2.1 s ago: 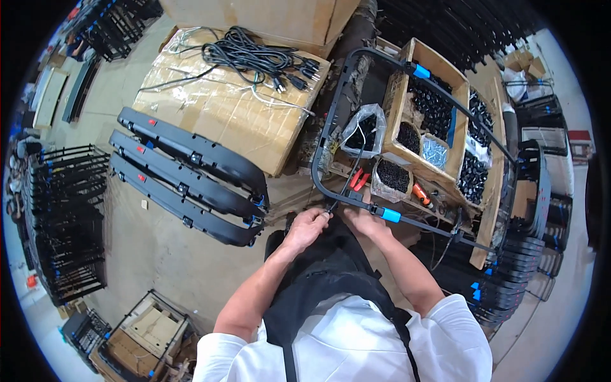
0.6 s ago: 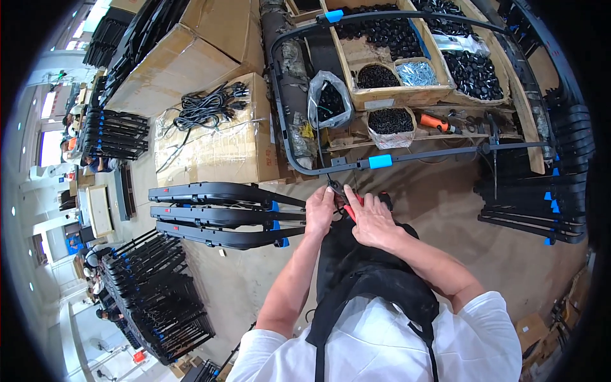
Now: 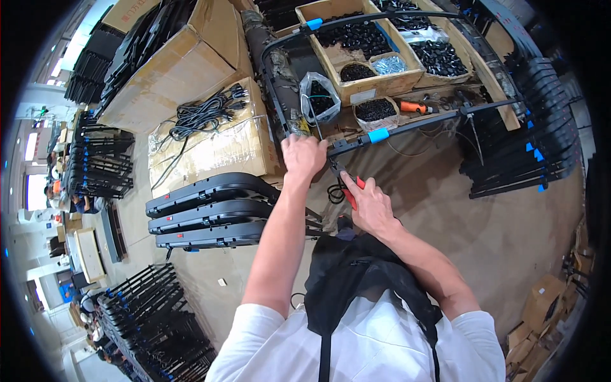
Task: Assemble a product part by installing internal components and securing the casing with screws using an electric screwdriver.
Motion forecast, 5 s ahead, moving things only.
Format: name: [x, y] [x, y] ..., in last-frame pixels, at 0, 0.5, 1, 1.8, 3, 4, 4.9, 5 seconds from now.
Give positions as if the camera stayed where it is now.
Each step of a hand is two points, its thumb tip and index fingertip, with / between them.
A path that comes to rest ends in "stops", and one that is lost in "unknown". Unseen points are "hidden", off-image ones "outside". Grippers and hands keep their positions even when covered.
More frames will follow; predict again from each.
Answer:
black metal frame with blue clips: [378, 136] [379, 137] [378, 135] [392, 134] [376, 136] stops
red-handled pliers: [349, 187] [341, 186] [344, 185] [369, 140] [355, 140] stops
black vented plastic cover: hidden hidden hidden hidden [261, 19] [299, 102] [289, 89] [289, 89]
black power cord: [335, 194] [333, 185] [324, 183] hidden hidden hidden hidden hidden
left hand: [320, 139]/[312, 143] [328, 133]/[322, 142] [324, 130]/[319, 140] [337, 124]/[331, 130] [296, 63]/[294, 36] [303, 153]/[288, 144] [366, 135]/[372, 130] [368, 132]/[370, 129]
right hand: [358, 204]/[345, 174] [345, 205]/[341, 170] [343, 205]/[346, 169] [359, 147]/[364, 139] outside [310, 104]/[303, 106] [418, 140]/[413, 146] [411, 122]/[405, 127]

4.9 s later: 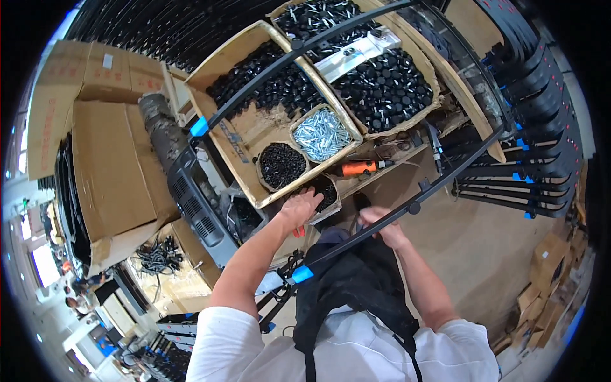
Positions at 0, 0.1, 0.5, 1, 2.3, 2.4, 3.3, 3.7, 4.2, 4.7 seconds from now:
orange power screwdriver: [359, 168] [359, 168] [364, 164] [388, 198] [324, 268] [315, 270] [192, 264] [177, 253] [176, 246] [177, 246]
handful of small black screws: hidden hidden [313, 201] [309, 199] [304, 244] [301, 247] [230, 246] [237, 278] hidden hidden
left hand: [310, 213]/[317, 202] [311, 211]/[314, 203] [317, 205]/[316, 197] [309, 186]/[312, 193] [286, 230]/[297, 226] [284, 233]/[295, 231] [212, 238]/[216, 233] [228, 271]/[231, 263] [239, 259]/[238, 263] [236, 259]/[236, 261]
right hand: [367, 214]/[363, 219] [359, 187]/[354, 191] [351, 164]/[356, 170] [385, 198]/[382, 184] [320, 262]/[308, 227] [314, 263]/[300, 229] [205, 265]/[186, 244] [188, 258]/[171, 236] [189, 251]/[171, 233] [189, 250]/[172, 234]

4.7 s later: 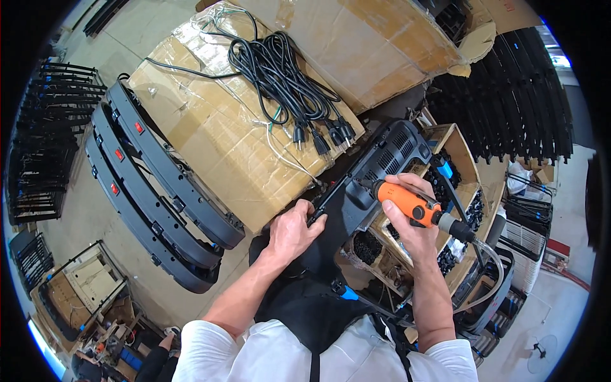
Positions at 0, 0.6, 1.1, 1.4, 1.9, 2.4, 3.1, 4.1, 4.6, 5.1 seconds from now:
orange power screwdriver: [409, 203] [391, 192] [390, 189] [417, 220] [404, 317] [386, 335] [364, 333] [368, 324] [356, 310] [356, 309]
handful of small black screws: hidden hidden hidden [305, 242] [326, 296] [317, 306] [313, 294] hidden hidden [291, 279]
left hand: [323, 219]/[308, 213] [325, 219]/[310, 214] [326, 221]/[312, 212] [309, 226]/[314, 228] [331, 281]/[338, 287] [326, 294]/[331, 294] [320, 277]/[327, 284] [299, 242]/[288, 219] [299, 241]/[289, 217] [297, 262]/[299, 264]
right hand: [386, 205]/[401, 177] [369, 198]/[374, 172] [367, 192]/[373, 173] [391, 221]/[409, 191] [390, 319]/[409, 297] [372, 335]/[390, 318] [346, 331]/[365, 316] [351, 320]/[366, 306] [342, 310]/[348, 296] [340, 309]/[344, 294]

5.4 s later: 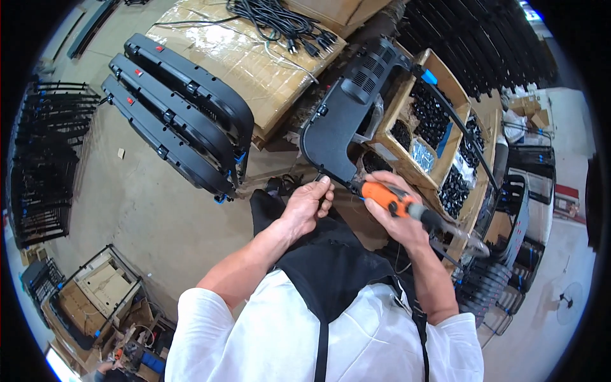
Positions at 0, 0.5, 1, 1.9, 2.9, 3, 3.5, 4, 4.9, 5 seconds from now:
orange power screwdriver: [390, 200] [384, 202] [361, 187] [378, 168] [350, 126] [350, 127] [346, 126] [431, 120] [454, 65] [450, 63]
handful of small black screws: [322, 200] [324, 196] [323, 203] [318, 171] [323, 176] [319, 175] [312, 170] [358, 131] [414, 102] [412, 102]
left hand: [326, 181]/[332, 187] [325, 174]/[333, 179] [325, 184]/[334, 190] [316, 147]/[324, 153] [325, 157]/[337, 160] [321, 157]/[333, 160] [312, 146]/[323, 154] [355, 109]/[365, 113] [412, 89]/[419, 95] [413, 89]/[419, 95]
right hand: [369, 204]/[373, 180] [361, 205]/[367, 177] [343, 188]/[346, 166] [357, 172]/[366, 141] [328, 134]/[331, 114] [329, 134]/[331, 115] [326, 133]/[328, 116] [411, 125]/[416, 98] [444, 63]/[446, 52] [440, 62]/[442, 51]

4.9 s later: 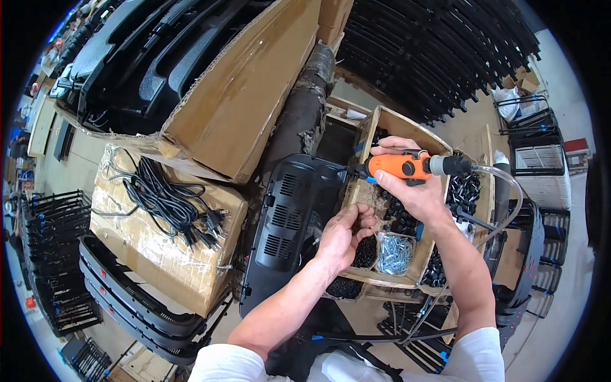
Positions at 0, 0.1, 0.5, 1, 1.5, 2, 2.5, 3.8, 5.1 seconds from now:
orange power screwdriver: [399, 167] [393, 164] [383, 166] [397, 168] [380, 154] [351, 143] [348, 138] [309, 160] outside
handful of small black screws: [357, 223] [355, 224] [349, 219] [343, 200] [336, 186] [333, 214] [321, 209] [335, 272] [342, 304]
left hand: [352, 204]/[365, 206] [354, 205]/[365, 206] [351, 198]/[357, 199] [331, 178]/[342, 181] [324, 168]/[337, 167] [331, 196]/[341, 191] [308, 183]/[320, 186] [330, 256]/[340, 253] [349, 309]/[344, 303]
right hand: [379, 176]/[384, 144] [374, 175]/[377, 145] [363, 179]/[362, 157] [371, 182]/[374, 146] [351, 167]/[354, 132] [327, 161]/[327, 140] [322, 161]/[323, 133] [277, 185]/[277, 162] outside/[427, 376]

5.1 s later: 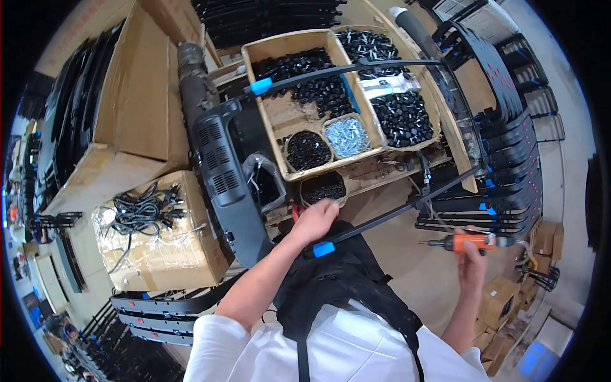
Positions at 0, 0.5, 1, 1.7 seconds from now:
black metal frame with blue clips: [324, 249] [334, 241] [315, 253] [324, 297]
black vented plastic cover: [229, 191] [229, 191] [229, 191] [180, 242]
orange power screwdriver: [473, 242] [368, 181] [366, 167] [366, 167]
black power cord: hidden hidden [277, 280] [270, 335]
left hand: [333, 206]/[330, 207] [341, 226]/[326, 239] [354, 234]/[343, 236] [304, 311]/[312, 297]
right hand: [464, 241]/[466, 225] [373, 178]/[367, 179] [356, 126]/[351, 121] outside

